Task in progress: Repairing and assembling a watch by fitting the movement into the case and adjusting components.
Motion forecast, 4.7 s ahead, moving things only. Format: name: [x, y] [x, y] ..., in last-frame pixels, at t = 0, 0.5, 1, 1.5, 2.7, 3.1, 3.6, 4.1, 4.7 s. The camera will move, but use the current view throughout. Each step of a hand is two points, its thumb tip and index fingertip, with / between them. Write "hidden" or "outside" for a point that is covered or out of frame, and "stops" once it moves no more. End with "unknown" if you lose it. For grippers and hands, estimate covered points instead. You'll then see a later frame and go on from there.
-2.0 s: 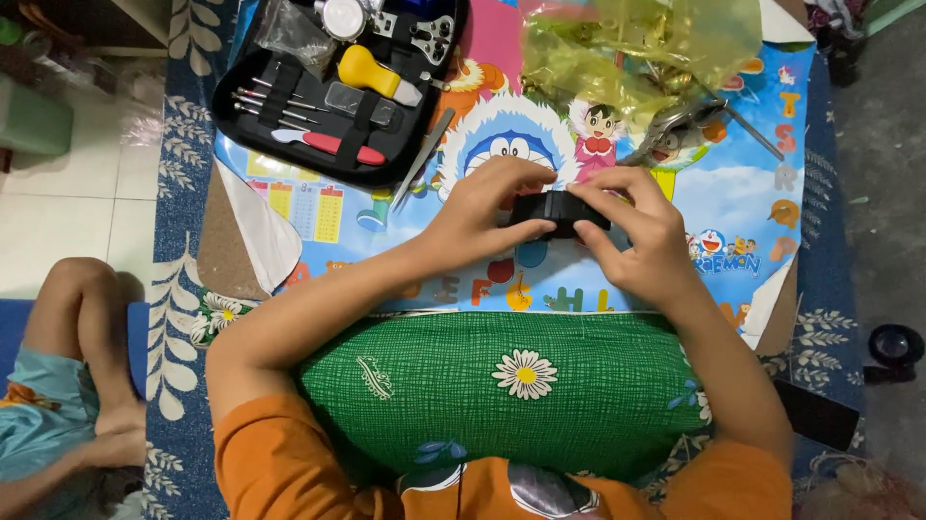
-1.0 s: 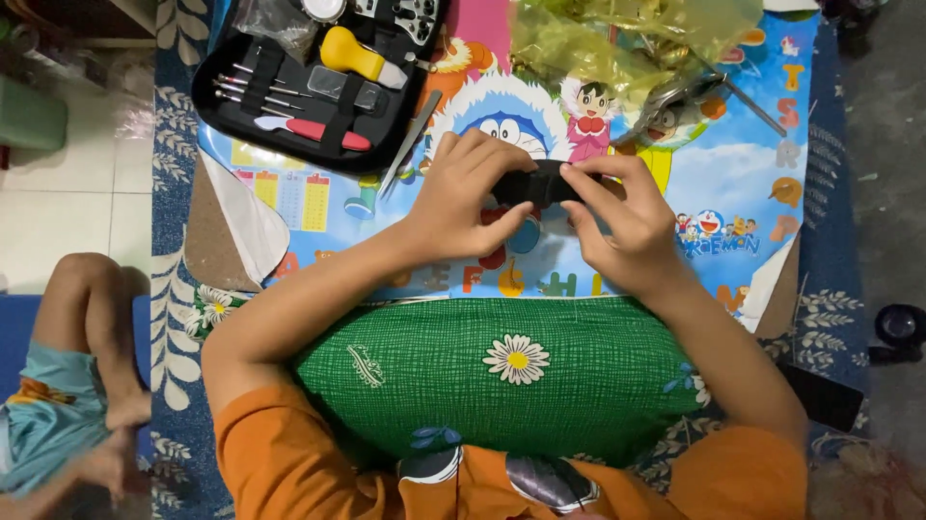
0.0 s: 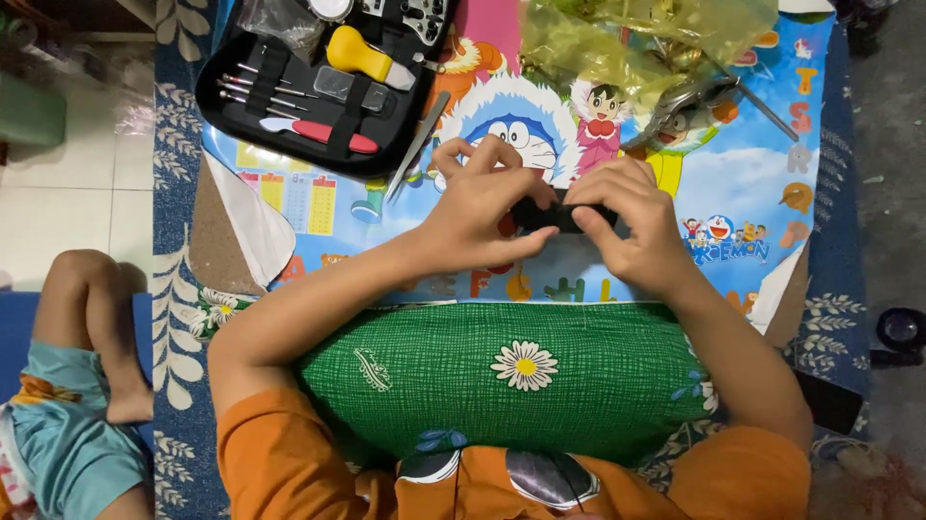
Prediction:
black wristwatch: [558, 214] [564, 225] [561, 210] [553, 202] [565, 190] [563, 206] [562, 208] [564, 212] [567, 218]
left hand: [560, 225]/[546, 205] [563, 240]/[572, 206] [556, 218]/[566, 183] [553, 210]/[560, 168] [546, 202]/[550, 188] [557, 202]/[560, 169] [555, 208]/[539, 182] [528, 183]/[541, 176] [541, 213]/[549, 185]
right hand: [572, 207]/[567, 212] [579, 217]/[575, 225] [572, 200]/[564, 195] [559, 221]/[561, 183] [562, 200]/[573, 176] [554, 212]/[563, 192] [558, 219]/[566, 199] [567, 233]/[570, 200] [563, 234]/[570, 209]

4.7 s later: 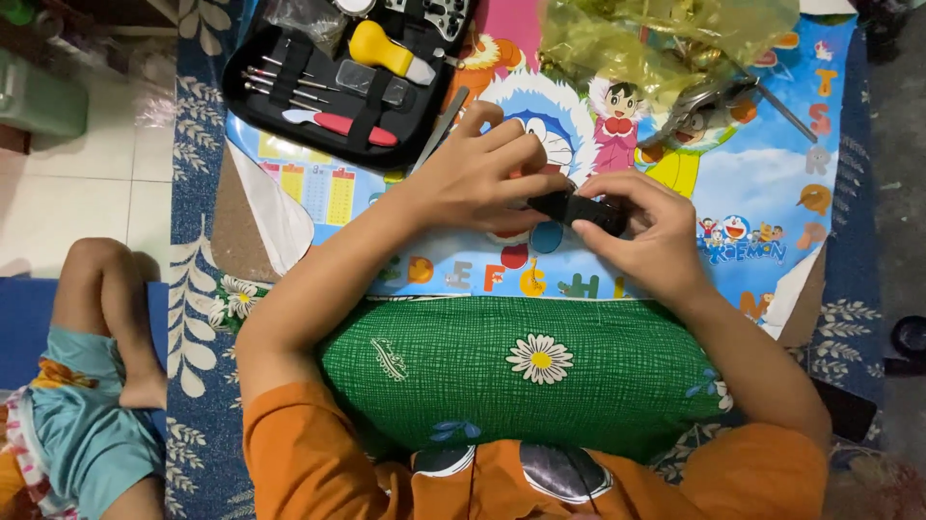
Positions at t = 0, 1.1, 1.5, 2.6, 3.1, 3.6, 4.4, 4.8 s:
black wristwatch: [580, 209] [570, 213] [576, 208] [564, 187] [576, 172] [584, 178] [583, 172] [589, 181]
left hand: [555, 204]/[564, 175] [561, 224]/[568, 185] [557, 209]/[566, 179] [537, 208]/[542, 204] [519, 205]/[557, 190] [539, 187]/[569, 166] [539, 182]/[576, 159] [539, 192]/[582, 166]
right hand: [576, 226]/[583, 200] [571, 223]/[571, 196] [575, 208]/[579, 186] [560, 202]/[568, 188] [579, 195]/[592, 179] [582, 184]/[598, 160] [576, 190]/[591, 158] [576, 199]/[596, 165]

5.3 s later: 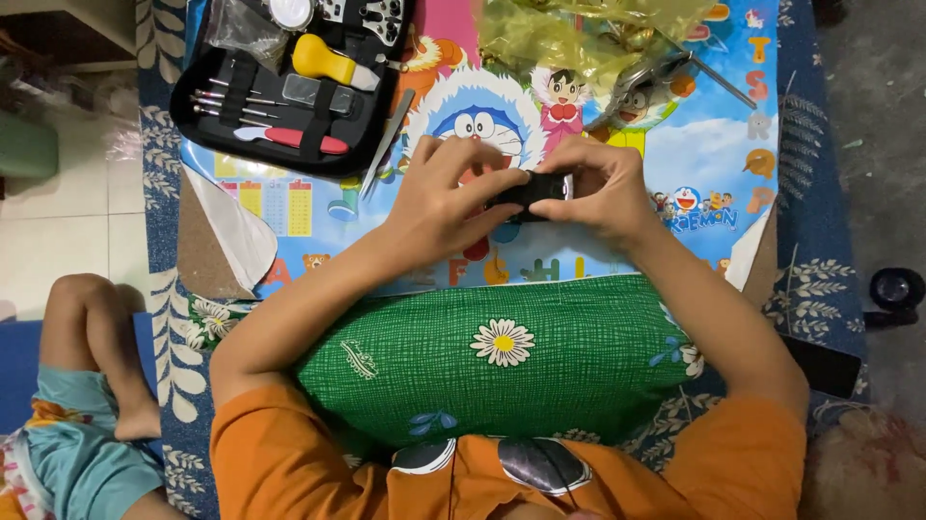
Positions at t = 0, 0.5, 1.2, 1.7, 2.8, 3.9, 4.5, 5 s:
black wristwatch: [532, 191] [526, 192] [531, 191] [528, 191] [516, 184] [517, 187] [516, 191] [512, 182]
left hand: [519, 198]/[530, 173] [517, 199]/[486, 196] [524, 209]/[518, 160] [524, 209]/[520, 173] [506, 197]/[515, 175] [497, 181]/[510, 172] [512, 185]/[518, 179] [522, 194]/[520, 160]
right hand: [530, 212]/[539, 171] [525, 211]/[533, 174] [529, 206]/[543, 152] [533, 203]/[532, 178] [533, 193]/[521, 171] [524, 182]/[532, 177] [515, 184]/[538, 188] [524, 178]/[532, 179]

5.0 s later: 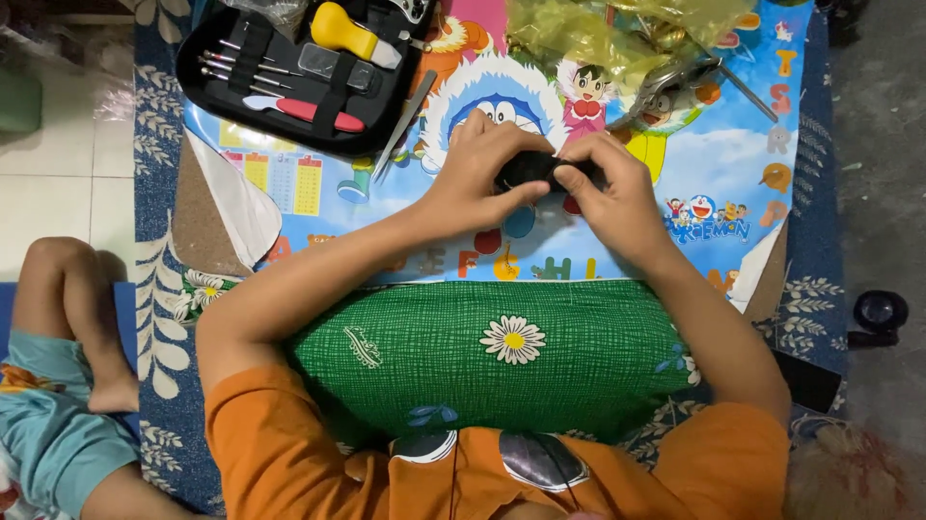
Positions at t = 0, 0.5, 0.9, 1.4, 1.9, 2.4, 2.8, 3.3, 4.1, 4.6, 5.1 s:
black wristwatch: [541, 172] [551, 178] [539, 175] [545, 196] [540, 184] [543, 203] [547, 194] [533, 183] [541, 181] [528, 182] [543, 184]
left hand: [553, 185]/[554, 150] [545, 169]/[551, 151] [535, 196]/[545, 140] [545, 212]/[557, 173] [542, 198]/[554, 160] [548, 193]/[549, 170] [553, 196]/[539, 172] [534, 196]/[522, 195] [525, 189]/[524, 184] [529, 190]/[527, 185] [533, 185]/[529, 184]
right hand: [553, 168]/[560, 171] [554, 171]/[559, 179] [554, 188]/[560, 179] [554, 190]/[558, 198] [553, 180]/[554, 185] [566, 173]/[565, 185] [574, 181]/[577, 189] [538, 205]/[553, 189] [535, 197]/[548, 176] [535, 189]/[529, 180] [546, 194]/[570, 142]

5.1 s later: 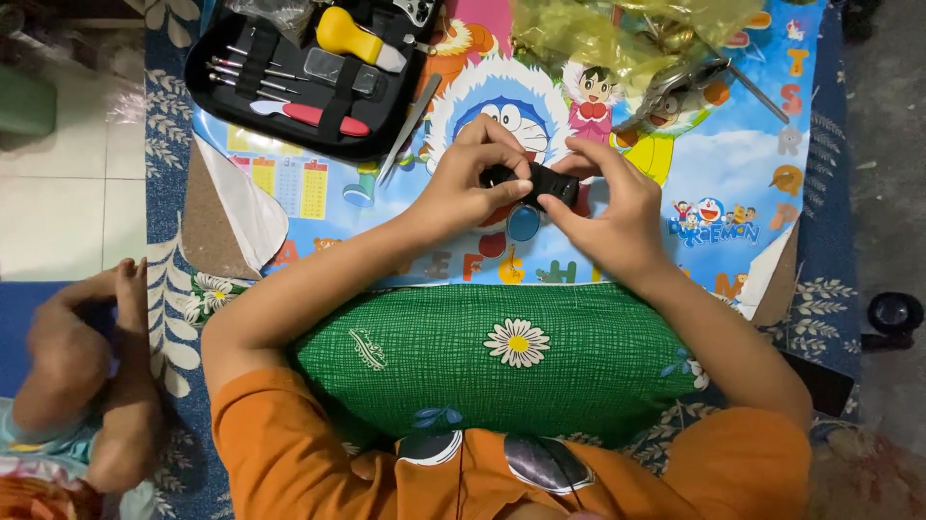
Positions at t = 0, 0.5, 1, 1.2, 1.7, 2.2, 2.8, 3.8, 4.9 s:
black wristwatch: [543, 183] [550, 186] [558, 162] [563, 156] [560, 177] [544, 186] [539, 180] [543, 162] [547, 159]
left hand: [533, 185]/[528, 183] [530, 194]/[544, 179] [538, 194]/[552, 160] [535, 208]/[559, 163] [528, 178]/[568, 171] [554, 192]/[539, 148] [556, 196]/[547, 157] [551, 173]/[555, 167] [546, 167]/[548, 171]
right hand: [545, 194]/[570, 141] [559, 187]/[585, 170] [562, 164]/[602, 188] [568, 156]/[608, 192] [573, 173]/[620, 191] [574, 194]/[612, 194] [549, 187]/[563, 174] [561, 176]/[557, 161] [560, 182]/[559, 183]

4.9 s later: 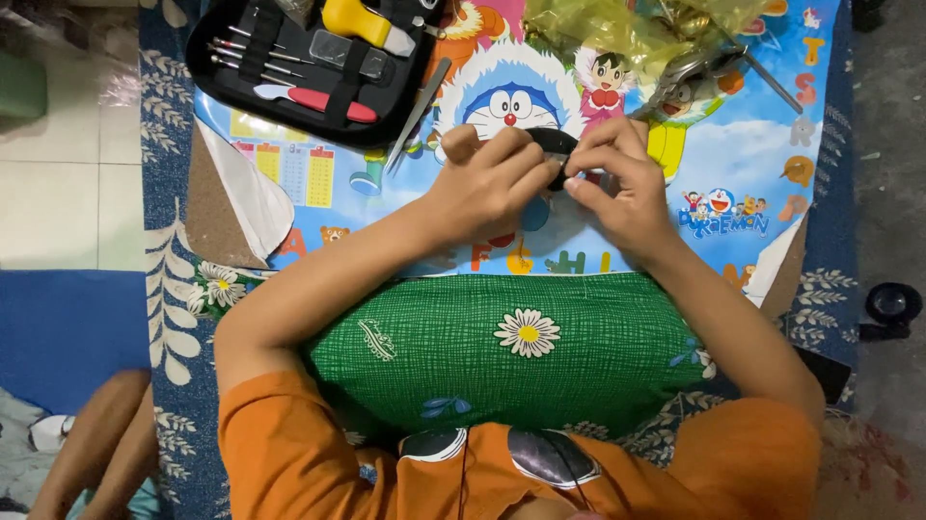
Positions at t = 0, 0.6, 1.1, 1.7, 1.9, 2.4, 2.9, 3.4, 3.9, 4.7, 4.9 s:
black wristwatch: [554, 153] [552, 174] [550, 151] [547, 194] [543, 194] [549, 197] [557, 189] [549, 178] [556, 179] stops
left hand: [554, 161]/[556, 165] [572, 187]/[561, 156] [548, 169]/[556, 168] [557, 211]/[564, 168] [558, 213]/[563, 172] [562, 212]/[564, 177] [573, 205]/[575, 161] [555, 191]/[554, 155] [557, 188]/[559, 157] [553, 202]/[557, 164] [542, 188]/[549, 156]
right hand: [566, 176]/[565, 177] [567, 165]/[571, 168] [562, 176]/[578, 162] [569, 187]/[569, 185] [568, 183]/[569, 183] [568, 183]/[566, 189] [578, 178]/[579, 180] [567, 193]/[570, 162] [557, 193]/[566, 161] [561, 205]/[571, 172] [562, 198]/[572, 166]

